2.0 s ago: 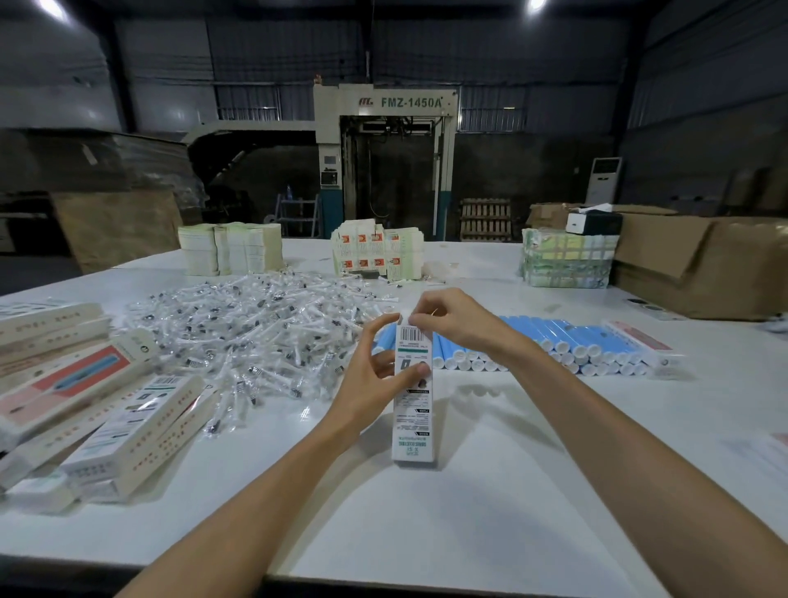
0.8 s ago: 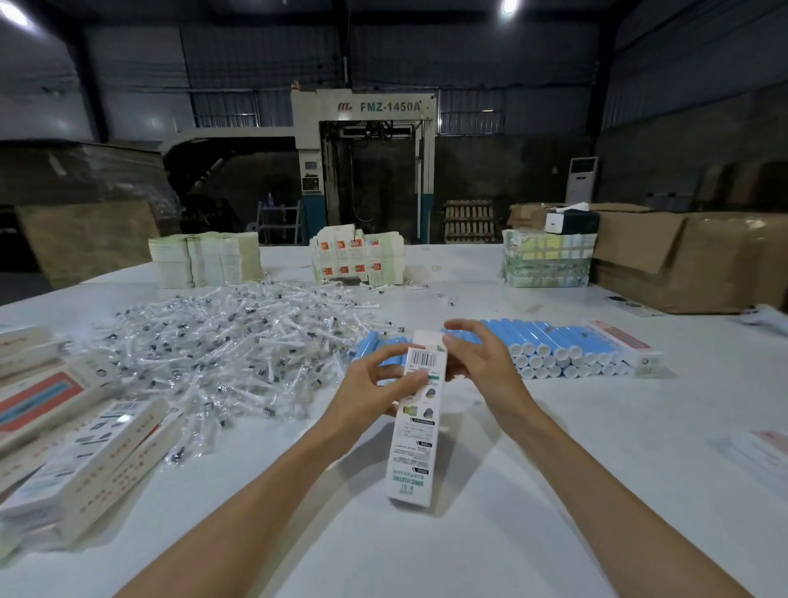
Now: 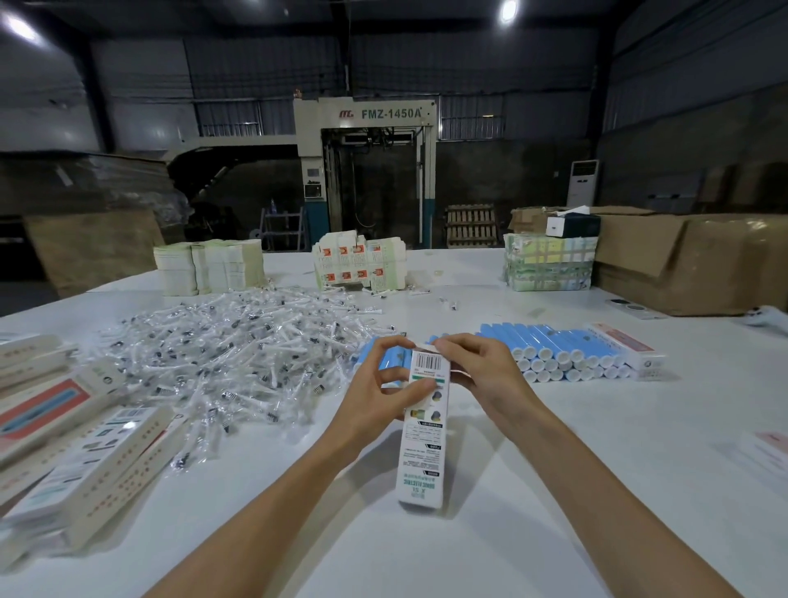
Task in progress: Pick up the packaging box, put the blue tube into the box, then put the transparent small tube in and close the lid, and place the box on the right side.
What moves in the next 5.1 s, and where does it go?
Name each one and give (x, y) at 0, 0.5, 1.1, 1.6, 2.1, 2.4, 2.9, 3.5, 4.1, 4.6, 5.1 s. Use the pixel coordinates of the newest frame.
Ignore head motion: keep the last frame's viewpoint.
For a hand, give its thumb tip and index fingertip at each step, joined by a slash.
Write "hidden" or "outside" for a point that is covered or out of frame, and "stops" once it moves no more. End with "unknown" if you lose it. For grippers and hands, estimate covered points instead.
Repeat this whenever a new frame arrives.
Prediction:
white and pink packaging box: (425, 428) (422, 429) (424, 407) (468, 400) outside outside outside hidden hidden hidden hidden
white and pink packaging box: (92, 469) (92, 469) (92, 469) (92, 469) (92, 469) (92, 469) (92, 469) (92, 469) (72, 481) (186, 392) (364, 400)
left hand: (432, 378)/(412, 348) (432, 376)/(420, 343) (413, 362)/(398, 345) (421, 371)/(410, 343) (425, 405)/(438, 378) (414, 402)/(436, 392) (419, 406)/(440, 401) (381, 419)/(378, 424) (153, 436)/(101, 441) (219, 399)/(183, 355) (400, 390)/(373, 362)
right hand: (438, 343)/(429, 349) (439, 349)/(426, 353) (443, 345)/(430, 346) (464, 373)/(451, 380) outside outside outside (392, 367)/(397, 385) (385, 385)/(382, 400) (382, 381)/(379, 399) (379, 360)/(391, 351)

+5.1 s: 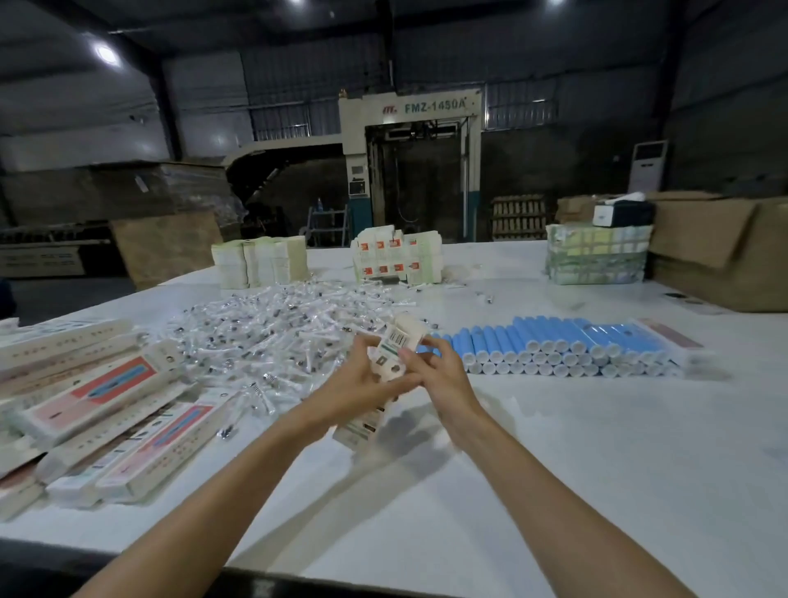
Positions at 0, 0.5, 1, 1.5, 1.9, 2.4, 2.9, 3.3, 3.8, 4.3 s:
white and pink packaging box: (380, 382) (352, 370) (348, 366) (354, 378) (356, 387) (332, 365) (256, 354) (270, 354) (352, 380) (368, 382)
blue tube: hidden (433, 353) (417, 365) (420, 319) (399, 285) hidden hidden hidden hidden hidden
small tube in clear wrapper: hidden hidden hidden hidden hidden hidden hidden (361, 366) (411, 266) (377, 301)
left hand: (418, 376)/(394, 349) (360, 345)/(355, 339) (361, 343)/(358, 335) (374, 351)/(369, 336) (381, 352)/(375, 337) (348, 337)/(351, 331) (256, 324)/(266, 324) (273, 325)/(283, 326) (373, 346)/(358, 329) (395, 351)/(360, 312)
right hand: (400, 348)/(413, 340) (431, 327)/(436, 332) (420, 354)/(418, 346) (419, 307)/(426, 307) (395, 278)/(426, 231) (375, 292)/(370, 287) (384, 366)/(364, 352) (385, 371)/(368, 369) (427, 243)/(435, 243) (372, 298)/(384, 291)

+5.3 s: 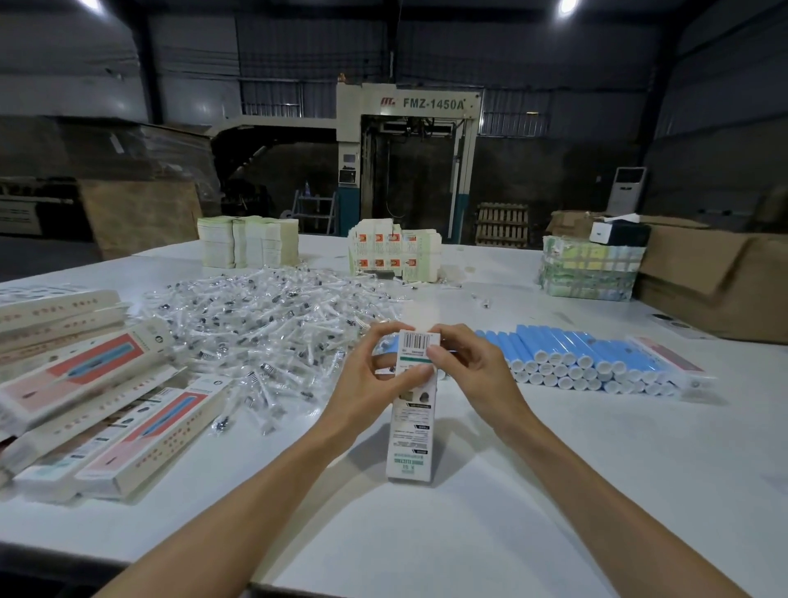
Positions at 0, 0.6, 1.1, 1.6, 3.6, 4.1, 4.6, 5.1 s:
white and pink packaging box: (414, 406) (421, 422) (424, 419) (425, 418) outside outside outside hidden
left hand: (431, 364)/(408, 327) (440, 381)/(424, 340) (443, 380)/(418, 335) (445, 388)/(418, 329) (458, 421)/(462, 403) unknown
right hand: (431, 349)/(424, 340) (449, 336)/(446, 337) (446, 324)/(445, 330) (441, 337)/(438, 336) outside unknown

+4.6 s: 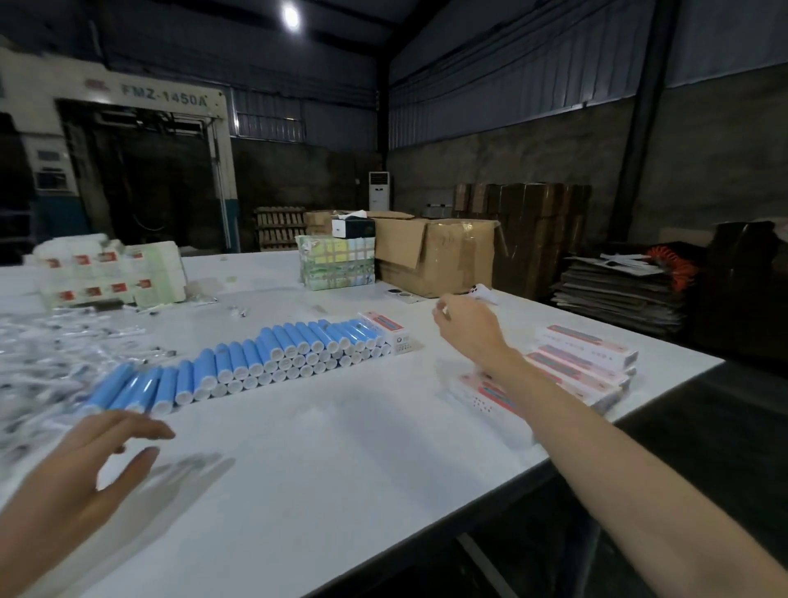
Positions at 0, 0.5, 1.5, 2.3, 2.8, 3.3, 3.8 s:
white and pink packaging box: outside outside outside outside (20, 440) (47, 435) (48, 446)
blue tube: hidden hidden hidden hidden (206, 373) (178, 365) (105, 281)
left hand: (148, 455)/(166, 444) (84, 464)/(99, 454) outside outside (31, 406)/(63, 393) (63, 400)/(79, 390) (80, 401)/(96, 385)
right hand: (440, 306)/(443, 316) (111, 404)/(126, 429) (101, 434)/(104, 463) (141, 405)/(145, 429) (196, 365)/(206, 356) (192, 358)/(191, 348) (90, 284)/(130, 253)

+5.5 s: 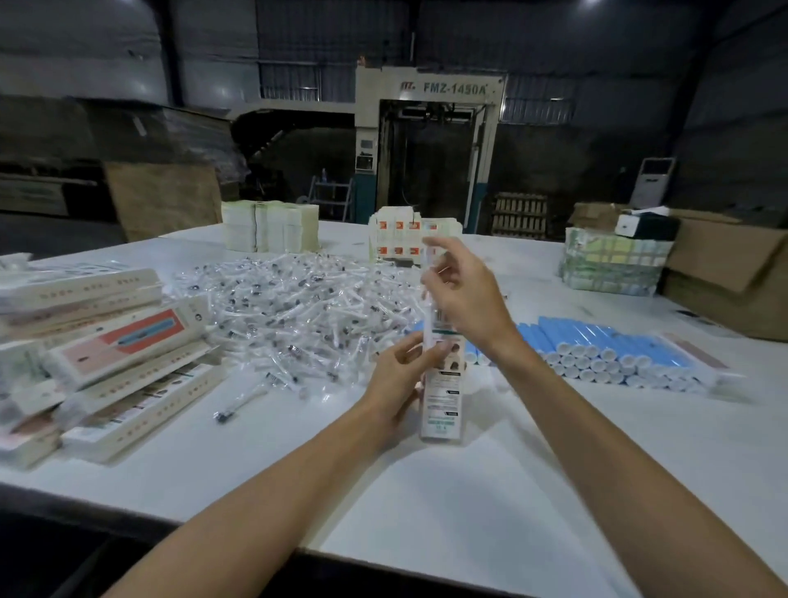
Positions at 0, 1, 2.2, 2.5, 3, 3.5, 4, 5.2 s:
white and pink packaging box: (443, 370) (453, 375) (454, 395) (460, 407) (462, 413) (467, 417) (469, 416) (466, 424)
left hand: (450, 348)/(449, 339) (459, 354)/(456, 332) (463, 366)/(454, 320) (474, 375)/(460, 327) (473, 381)/(461, 338) (481, 386)/(459, 330) (484, 384)/(466, 327) (485, 392)/(476, 339)
right hand: (425, 270)/(425, 235) (447, 293)/(451, 284) (472, 341)/(467, 335) (494, 323)/(489, 321) (495, 326)/(477, 327) (486, 327)/(476, 334) (488, 335)/(477, 333) (485, 347)/(477, 355)

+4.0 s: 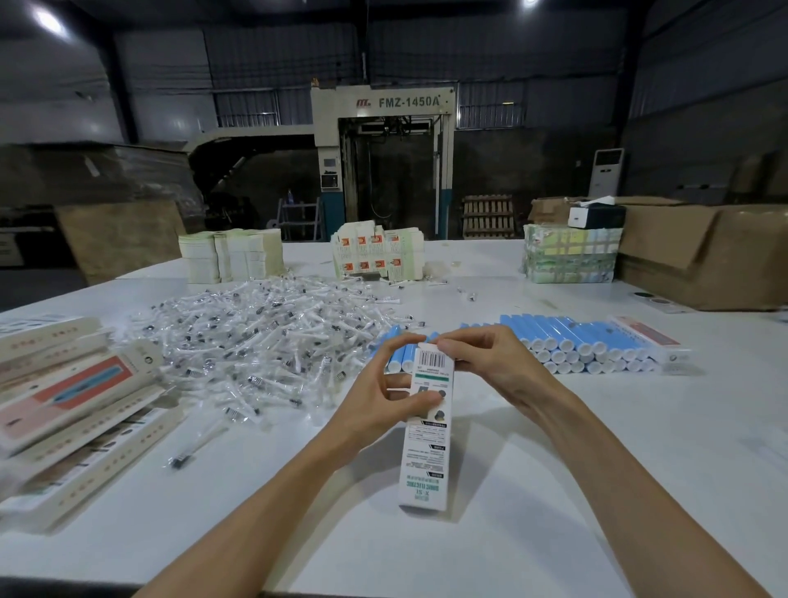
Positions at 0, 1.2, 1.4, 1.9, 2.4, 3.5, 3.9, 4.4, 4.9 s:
white and pink packaging box: (428, 427) (427, 434) (427, 439) (426, 449) (417, 438) outside outside hidden hidden
left hand: (439, 392)/(418, 337) (440, 400)/(428, 348) (441, 401)/(429, 354) (439, 413)/(436, 364) (433, 399)/(422, 359) (478, 419)/(484, 387) (474, 421)/(490, 400) (468, 409)/(480, 396) (331, 387)/(332, 379)
right hand: (439, 343)/(429, 342) (439, 355)/(433, 364) (442, 362)/(434, 365) (438, 372)/(444, 379) (434, 359)/(425, 364) outside outside (709, 351)/(704, 336) (442, 367)/(434, 373)

